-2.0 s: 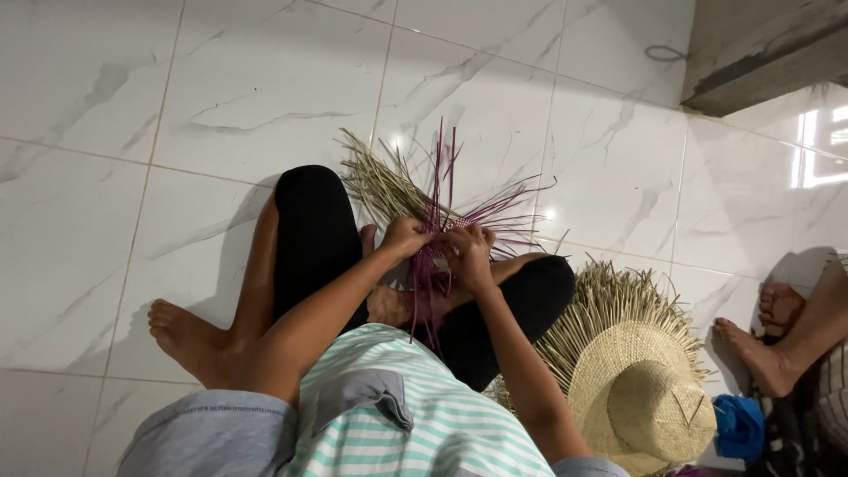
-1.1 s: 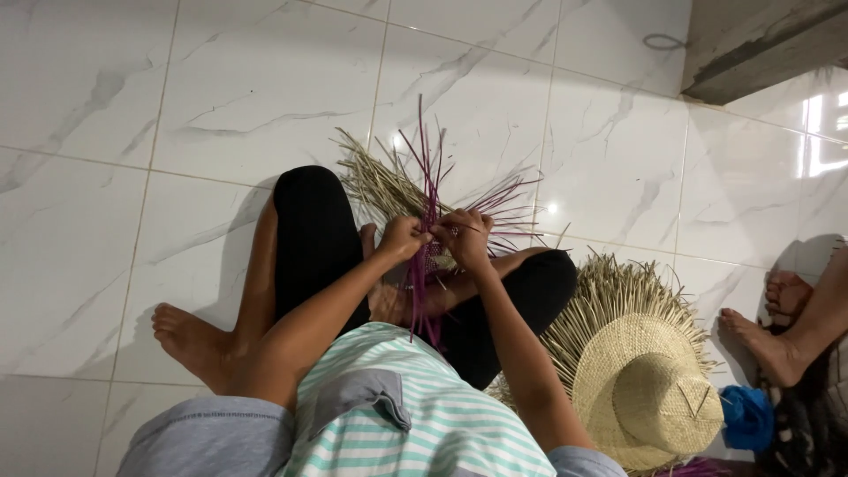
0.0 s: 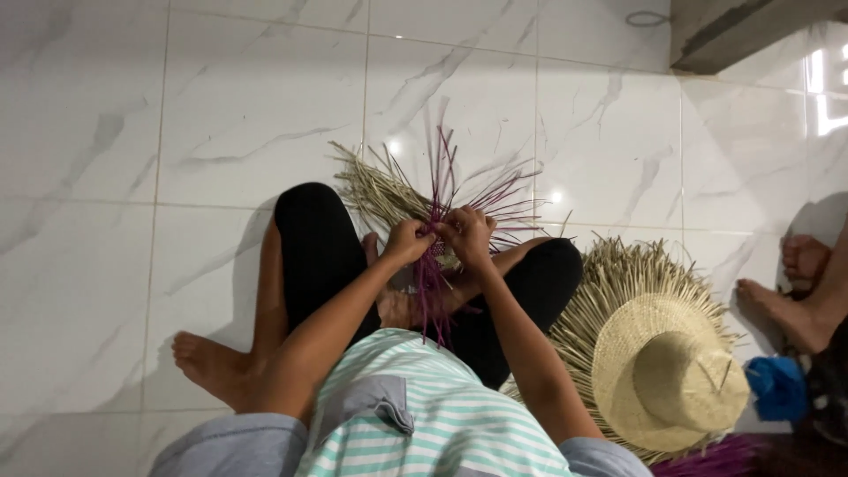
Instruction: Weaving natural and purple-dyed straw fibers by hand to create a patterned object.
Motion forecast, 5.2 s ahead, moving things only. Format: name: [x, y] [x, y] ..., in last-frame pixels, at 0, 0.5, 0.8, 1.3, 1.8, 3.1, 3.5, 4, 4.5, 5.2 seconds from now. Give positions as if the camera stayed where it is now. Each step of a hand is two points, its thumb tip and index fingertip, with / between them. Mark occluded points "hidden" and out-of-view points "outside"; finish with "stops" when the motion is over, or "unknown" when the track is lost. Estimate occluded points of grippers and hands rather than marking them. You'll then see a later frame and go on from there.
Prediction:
purple and natural straw weaving: [443, 238] [463, 222] [462, 223] [457, 219] [442, 216] [440, 220] stops
single natural straw strand: hidden hidden hidden hidden hidden [344, 256] [368, 269] [368, 280] [363, 311] [368, 314]
left hand: [432, 234]/[428, 240] [455, 223]/[444, 221] [443, 217]/[435, 216] [440, 226]/[427, 225] [430, 223]/[423, 226] [415, 225]/[407, 233] [406, 234]/[404, 234] [407, 226]/[406, 227] [404, 224]/[407, 222] [415, 225]/[415, 224]
right hand: [433, 230]/[446, 228] [429, 265]/[432, 247] [435, 277]/[431, 274] [426, 272]/[433, 264] [431, 226]/[429, 222] [433, 237]/[433, 252] [420, 236]/[424, 244] [424, 234]/[414, 223] [404, 224]/[420, 213] [419, 219]/[422, 213]

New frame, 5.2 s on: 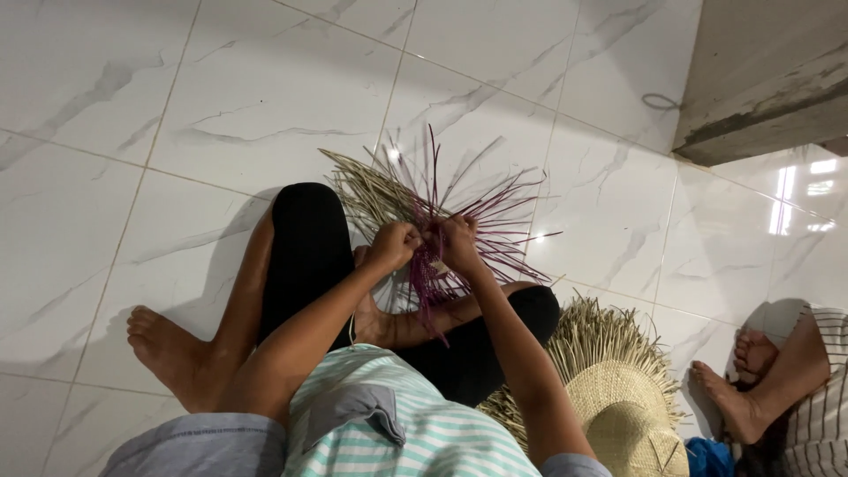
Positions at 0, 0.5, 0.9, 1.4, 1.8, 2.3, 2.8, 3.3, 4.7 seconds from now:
single natural straw strand: [352, 321] hidden hidden hidden hidden hidden hidden hidden [362, 282]
right hand: [424, 237]/[427, 231] [420, 238]/[433, 237] [424, 243]/[427, 240] [429, 253]/[431, 247] [428, 242]/[437, 236] [427, 239]/[433, 232] [432, 237]/[437, 234] [427, 253]/[436, 249] [363, 269]/[362, 267]

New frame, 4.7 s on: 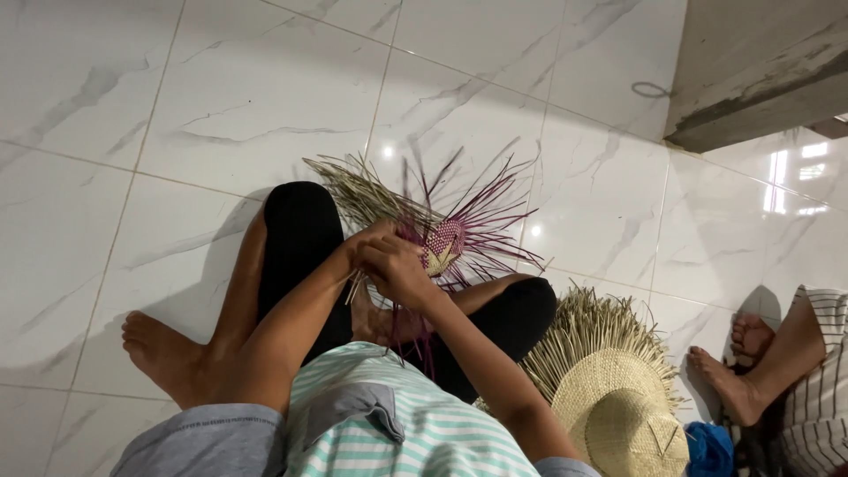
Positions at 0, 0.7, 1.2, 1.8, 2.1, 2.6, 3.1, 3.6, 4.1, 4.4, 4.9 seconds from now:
purple and natural straw weaving: [440, 245] [431, 238] [423, 243] [422, 243] [428, 249] stops
left hand: [419, 240]/[410, 247] [398, 239]/[396, 235] [402, 236]/[399, 231] [398, 236]/[396, 234] [397, 236]/[396, 236] [404, 232]/[404, 229] [407, 236]/[408, 232] [406, 234]/[406, 233] [410, 236]/[406, 235] [413, 240]/[410, 241] [411, 239]/[408, 245]
right hand: [357, 268]/[356, 266] [423, 247]/[425, 250] [402, 237]/[411, 226] [408, 245]/[415, 242] [403, 233]/[417, 232] [403, 231]/[410, 223] [414, 232]/[417, 228] [414, 248]/[419, 243] [414, 245]/[422, 239] stops

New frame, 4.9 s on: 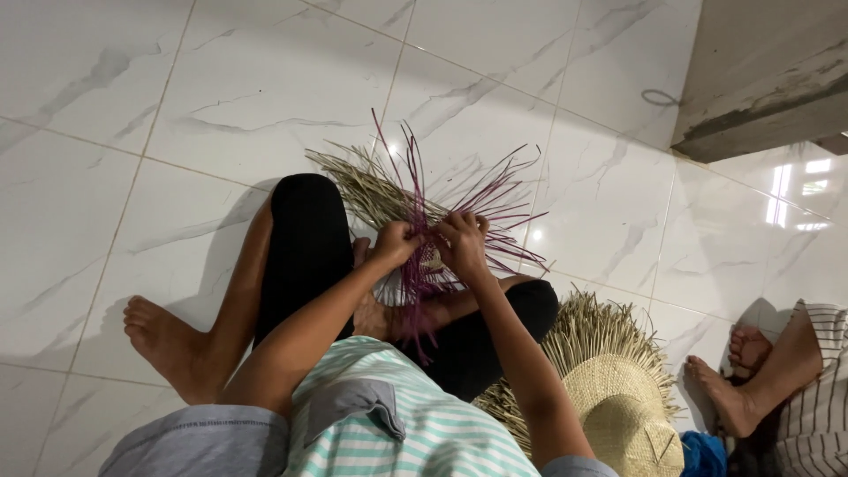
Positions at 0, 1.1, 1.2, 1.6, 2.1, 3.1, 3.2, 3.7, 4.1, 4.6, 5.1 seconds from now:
purple and natural straw weaving: [433, 248] [435, 243] [435, 243] [448, 238] [446, 238] [430, 243] stops
left hand: [420, 237]/[417, 242] [428, 236]/[419, 230] [430, 239]/[418, 231] [420, 227]/[416, 226] [406, 232]/[411, 229] [406, 232]/[406, 229] [407, 233]/[406, 230] [410, 228]/[407, 225] [412, 229]/[412, 225] [419, 236]/[415, 229] [420, 237]/[417, 232]
right hand: [428, 238]/[433, 236] [428, 233]/[426, 229] [427, 235]/[426, 229] [379, 252]/[380, 247] [381, 253]/[378, 251] [407, 230]/[418, 225] [409, 231]/[421, 227] [413, 226]/[424, 226] [412, 229]/[422, 222] [421, 229]/[427, 223] [430, 232]/[435, 228]

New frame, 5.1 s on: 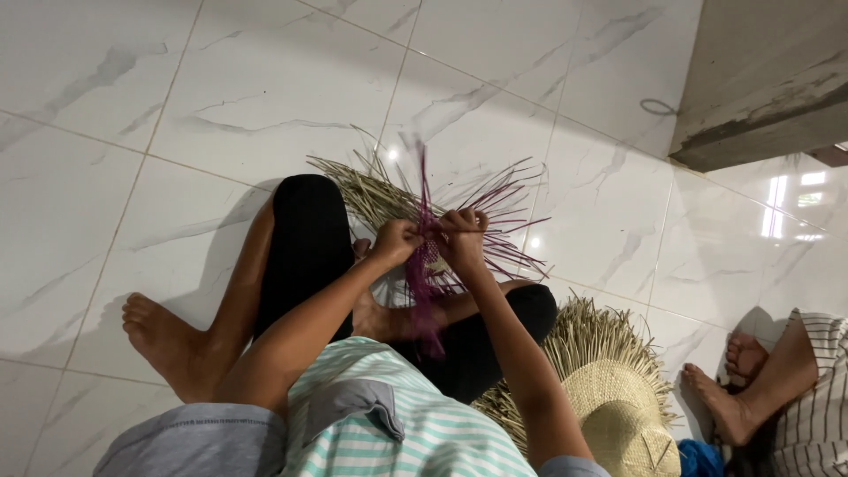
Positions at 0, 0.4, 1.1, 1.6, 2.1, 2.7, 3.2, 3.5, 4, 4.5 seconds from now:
right hand: [432, 237]/[437, 233] [428, 250]/[431, 245] [432, 247]/[435, 243] [431, 253]/[436, 248] [434, 233]/[433, 228] [423, 242]/[429, 238] [430, 236]/[432, 234] [362, 264]/[373, 265] [357, 270]/[369, 273] [427, 253]/[426, 265]

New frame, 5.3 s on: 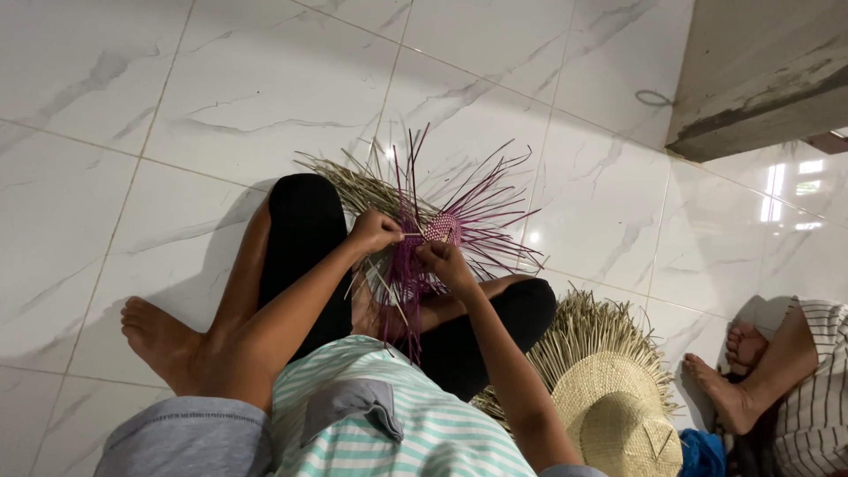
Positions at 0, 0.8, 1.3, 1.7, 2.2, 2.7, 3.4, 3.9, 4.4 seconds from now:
purple and natural straw weaving: [436, 237] [422, 246] stops
single natural straw strand: [363, 266] [354, 275] [342, 261] stops
right hand: [417, 249]/[416, 258] [411, 239]/[413, 234] [414, 228]/[419, 230] [405, 226]/[413, 214] [414, 243]/[415, 235] stops

